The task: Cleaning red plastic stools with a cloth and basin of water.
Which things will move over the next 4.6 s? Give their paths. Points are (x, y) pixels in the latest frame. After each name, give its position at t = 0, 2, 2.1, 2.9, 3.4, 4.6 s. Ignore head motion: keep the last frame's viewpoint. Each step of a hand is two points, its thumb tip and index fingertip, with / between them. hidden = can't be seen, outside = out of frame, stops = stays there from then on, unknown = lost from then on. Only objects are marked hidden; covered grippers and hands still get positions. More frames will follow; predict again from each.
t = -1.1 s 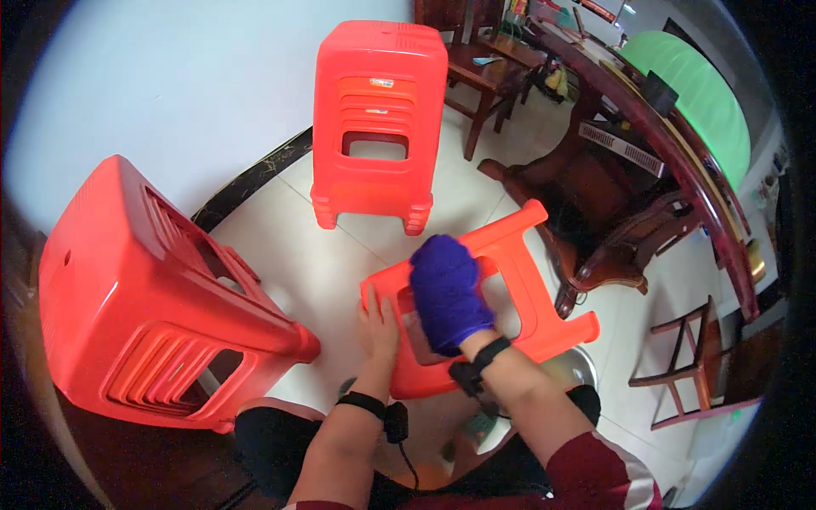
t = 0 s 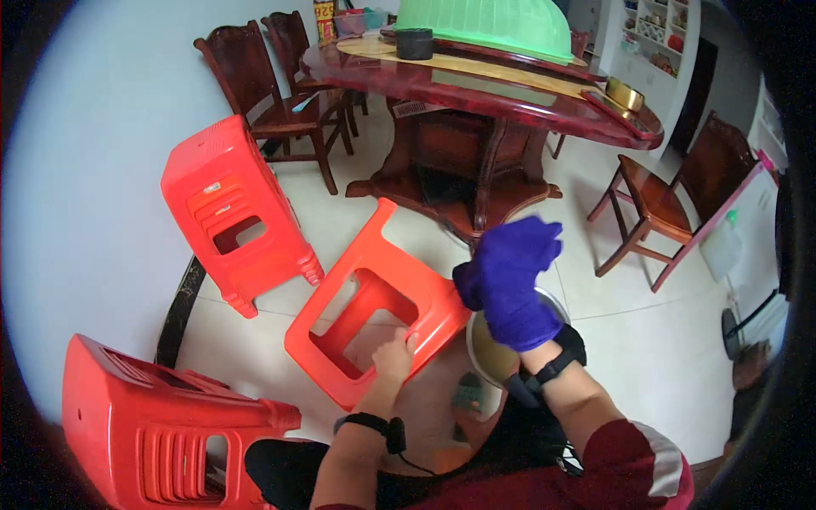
purple cloth: (510, 278) (478, 263) (477, 264) (475, 268) (479, 291) (445, 288)
left hand: (419, 331)/(407, 332) (419, 332)/(408, 339) (420, 332)/(408, 339) (417, 333)/(404, 342) (427, 326)/(414, 327) (401, 317)/(398, 324)
right hand: (492, 262)/(493, 259) (465, 253)/(464, 250) (465, 252)/(464, 250) (462, 249)/(460, 246) (470, 273)/(469, 260) (448, 285)/(455, 280)

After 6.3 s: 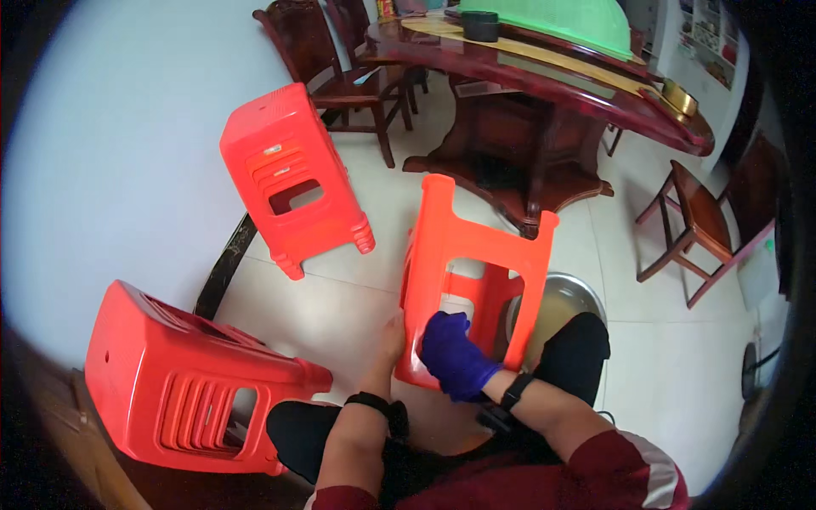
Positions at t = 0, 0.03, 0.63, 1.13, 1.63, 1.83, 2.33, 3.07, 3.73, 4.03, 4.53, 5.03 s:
red plastic stool: (472, 287) (473, 286) (468, 291) (461, 291) (460, 287) (459, 287) (447, 293) (430, 275) (426, 279) (431, 279) (414, 280) (415, 290)
purple cloth: (453, 354) (454, 351) (460, 353) (446, 370) (446, 357) (424, 346) (483, 334) (493, 327) (490, 343) (496, 297) (517, 236) (563, 264)
left hand: (399, 310)/(406, 315) (401, 311)/(406, 316) (394, 317)/(399, 322) (380, 314)/(403, 317) (369, 312)/(392, 318) (355, 319)/(386, 315) (421, 304)/(417, 299) (460, 314)/(453, 315) (460, 323)/(449, 340) (460, 339)/(449, 346) (419, 341)/(408, 346) (454, 314)/(444, 325)
right hand: (443, 337)/(450, 335) (443, 332)/(449, 331) (445, 352)/(438, 346) (434, 375)/(415, 359) (421, 349)/(414, 338) (407, 348)/(403, 345) (468, 346)/(454, 307) (476, 343)/(479, 313) (475, 331)/(498, 298) (488, 282)/(490, 277) (508, 216)/(515, 216) (546, 252)/(549, 241)

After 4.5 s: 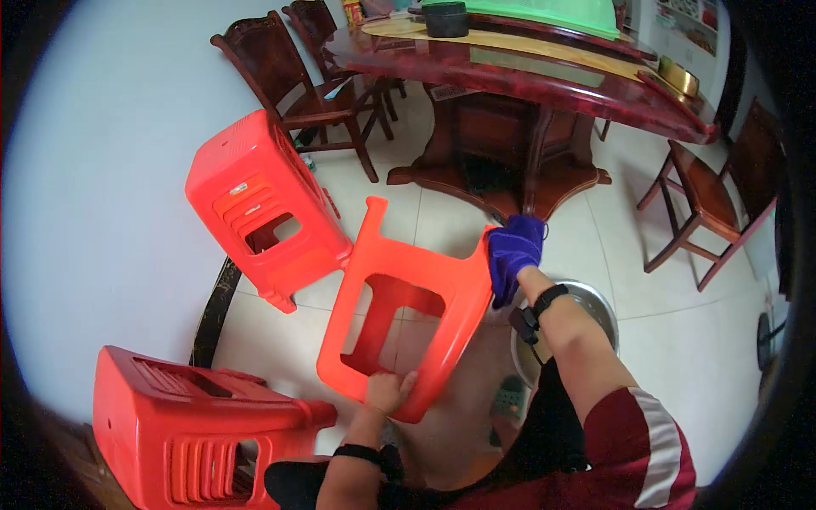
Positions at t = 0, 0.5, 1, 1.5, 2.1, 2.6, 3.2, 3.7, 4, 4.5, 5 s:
red plastic stool: (405, 312) (406, 325) (404, 333) (399, 336) (399, 333) (401, 337) (399, 333) (395, 333) (394, 333) (403, 320) (398, 328)
purple cloth: (514, 252) (566, 288) (481, 317) (438, 292) (467, 309) (414, 287) (481, 328) (526, 348) (506, 314) (439, 373) (560, 304)
left hand: (417, 377)/(407, 381) (450, 348)/(442, 358) (458, 355)/(447, 363) (461, 355)/(449, 363) (443, 360)/(431, 365) (446, 362)/(439, 371) (439, 358)/(433, 368) (406, 345)/(423, 350) (411, 346)/(422, 355) (380, 344)/(403, 347) (464, 332)/(442, 309)
right hand: (502, 231)/(510, 230) (547, 276)/(548, 264) (452, 310)/(459, 298) (418, 297)/(423, 285) (458, 341)/(462, 319) (384, 275)/(396, 270) (461, 341)/(462, 325) (535, 298)/(520, 297) (481, 313)/(481, 305) (408, 394)/(405, 383) (535, 308)/(536, 284)

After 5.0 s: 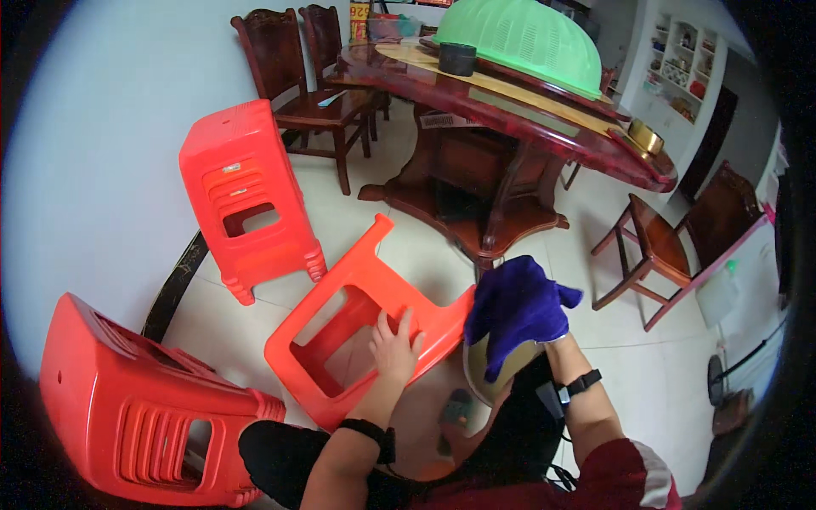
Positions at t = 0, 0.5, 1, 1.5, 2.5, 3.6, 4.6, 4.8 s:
purple cloth: (518, 307) (477, 301) (479, 304) (470, 301) (466, 302) (465, 325) (460, 324) (453, 336)
left hand: (423, 335)/(404, 311) (422, 332)/(403, 307) (418, 333)/(398, 308) (420, 333)/(400, 309) (415, 335)/(394, 311) (405, 330)/(386, 306) (404, 325)/(384, 302) (407, 324)/(386, 301)
right hand: (495, 309)/(497, 289) (467, 308)/(470, 303) (467, 309)/(462, 295) (457, 293)/(455, 285) (449, 301)/(460, 293) (462, 312)/(463, 310) (438, 329)/(454, 315) (430, 342)/(450, 323)

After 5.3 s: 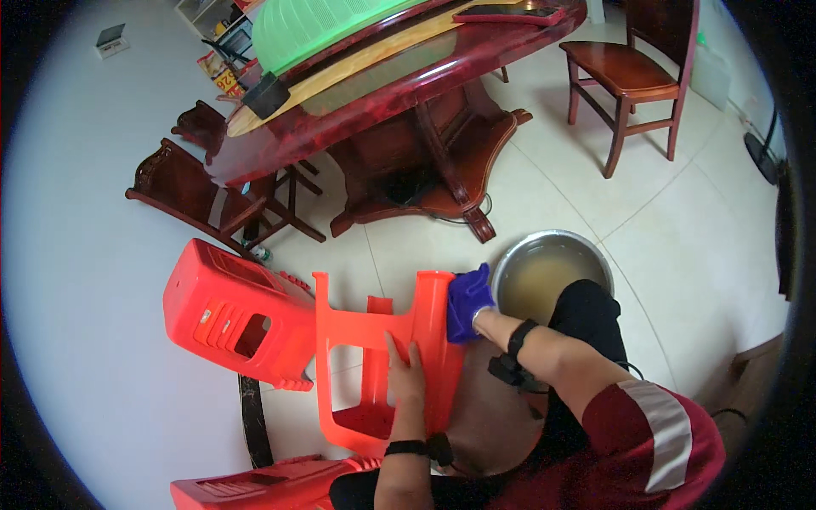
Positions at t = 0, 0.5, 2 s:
purple cloth: (468, 302) (471, 316) (508, 213)
right hand: (458, 303)/(464, 294) (462, 316)/(467, 308) (522, 185)/(504, 192)

